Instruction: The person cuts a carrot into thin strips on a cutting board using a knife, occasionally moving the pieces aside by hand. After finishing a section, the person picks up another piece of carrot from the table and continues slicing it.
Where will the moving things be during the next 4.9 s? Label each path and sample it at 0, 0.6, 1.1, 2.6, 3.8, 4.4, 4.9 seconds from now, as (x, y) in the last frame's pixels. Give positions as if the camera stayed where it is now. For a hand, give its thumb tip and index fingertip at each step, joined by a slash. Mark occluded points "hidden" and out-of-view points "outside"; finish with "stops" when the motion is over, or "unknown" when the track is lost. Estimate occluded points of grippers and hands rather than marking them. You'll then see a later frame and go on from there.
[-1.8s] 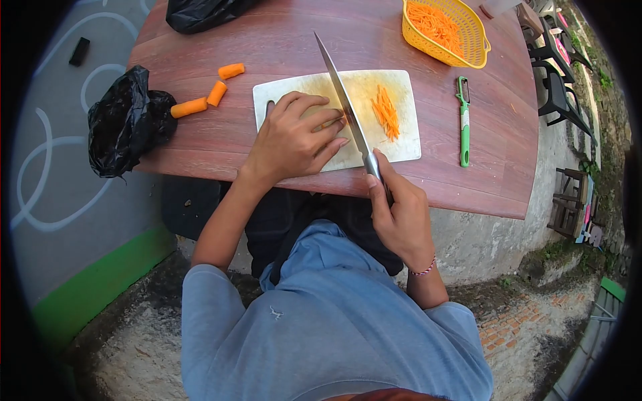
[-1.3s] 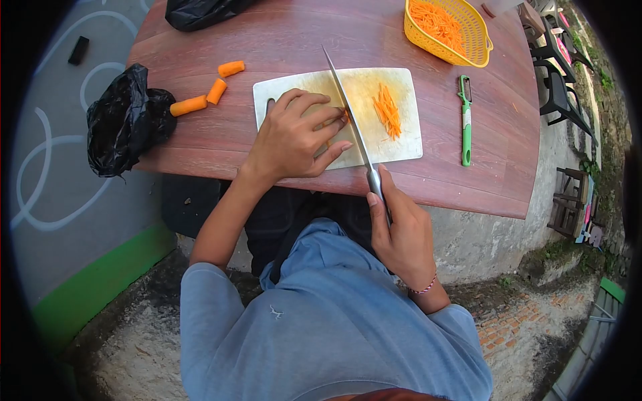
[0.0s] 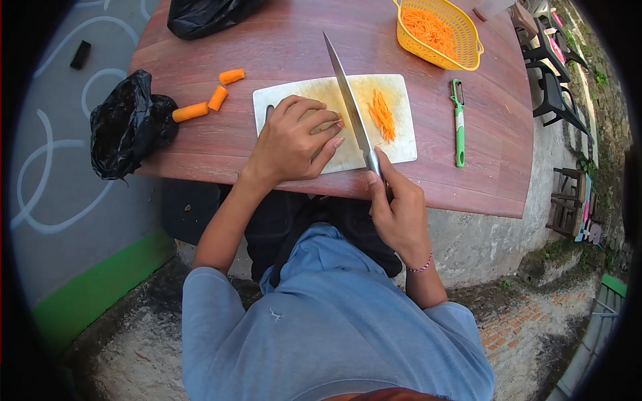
large steel kitchen knife: (354, 113) (348, 118) (342, 106) (353, 119) (386, 121) (373, 116) (382, 106)
thin carrot slice: (341, 122) (340, 123) (340, 120) hidden (334, 138) (318, 137) (326, 147)
left hand: (334, 140)/(337, 127) (338, 141)/(335, 129) (334, 140)/(337, 128) (329, 135)/(324, 131) (357, 129)/(365, 96) (319, 151)/(315, 123) (320, 144)/(321, 134)
right hand: (370, 177)/(375, 152) (364, 181)/(369, 154) (355, 164)/(363, 137) (370, 176)/(374, 154) (393, 185)/(404, 152) (388, 175)/(388, 153) (397, 172)/(399, 147)

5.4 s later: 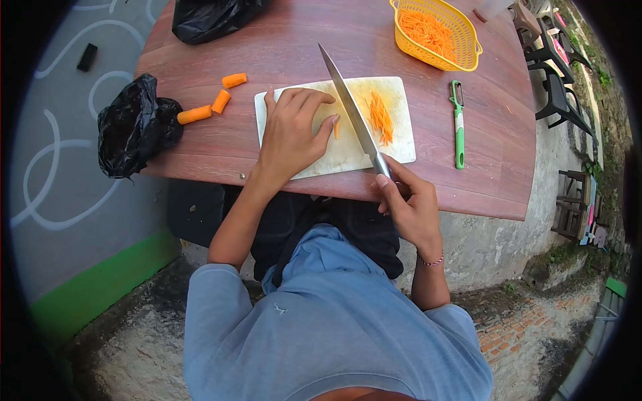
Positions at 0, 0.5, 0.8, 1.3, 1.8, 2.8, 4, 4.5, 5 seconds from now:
left hand: (331, 122)/(332, 109) (335, 136)/(333, 127) (336, 135)/(334, 125) (342, 153)/(336, 133) (343, 156)/(337, 134) (341, 154)/(338, 134) stops
right hand: (378, 179)/(378, 156) (369, 174)/(371, 153) (366, 175)/(369, 154) (367, 173)/(368, 152) (367, 179)/(370, 156) (359, 187)/(367, 157) (366, 184)/(369, 163) (363, 189)/(368, 165) (363, 191)/(369, 167)

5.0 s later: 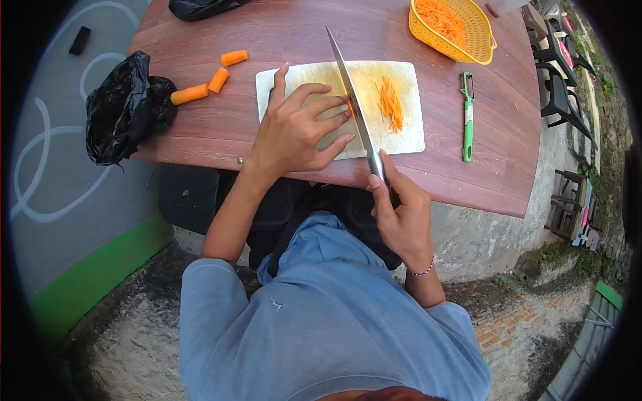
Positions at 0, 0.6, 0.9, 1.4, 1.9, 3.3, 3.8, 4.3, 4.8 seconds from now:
large steel kitchen knife: (357, 110) (355, 111) (355, 111) (356, 111) (353, 103) (354, 103) (355, 108) (355, 108) (352, 97)
right hand: (371, 181)/(377, 155) (370, 183)/(376, 157) (370, 183)/(376, 156) (367, 182)/(375, 154) (363, 169)/(373, 139) (365, 171)/(373, 147) (362, 178)/(373, 151) (362, 178)/(372, 151) (358, 159)/(372, 132)

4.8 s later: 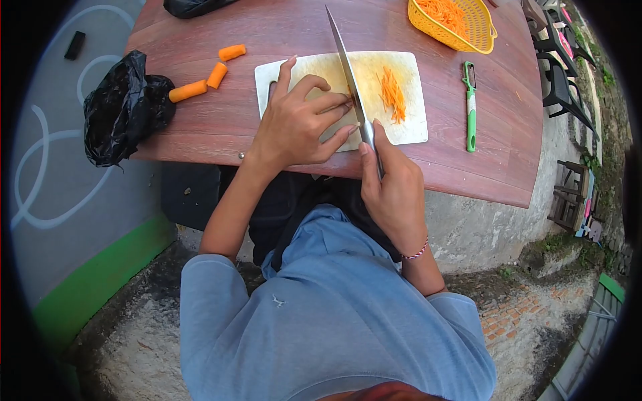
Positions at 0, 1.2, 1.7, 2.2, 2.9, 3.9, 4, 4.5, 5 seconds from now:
large steel kitchen knife: (353, 87) (385, 92) (381, 93) (408, 92) (363, 101) (352, 92) (352, 90) (353, 84) (356, 96)
thin carrot slice: (351, 100) (329, 112) (329, 112) (329, 112) (322, 98) (347, 104) stops
left hand: (348, 129)/(346, 108) (348, 115)/(360, 83) (388, 128)/(387, 84) (320, 86)/(320, 52) (317, 104)/(309, 97) (339, 119)/(338, 105) (342, 115)/(338, 106) (342, 110)/(341, 101) (343, 112)/(342, 101)
right hand: (362, 150)/(375, 123) (391, 147)/(403, 118) (394, 167)/(406, 131) (412, 157)/(420, 129) (387, 170)/(390, 144) (374, 154)/(376, 131) (373, 152)/(374, 129) (374, 149)/(376, 125) (373, 164)/(376, 140)

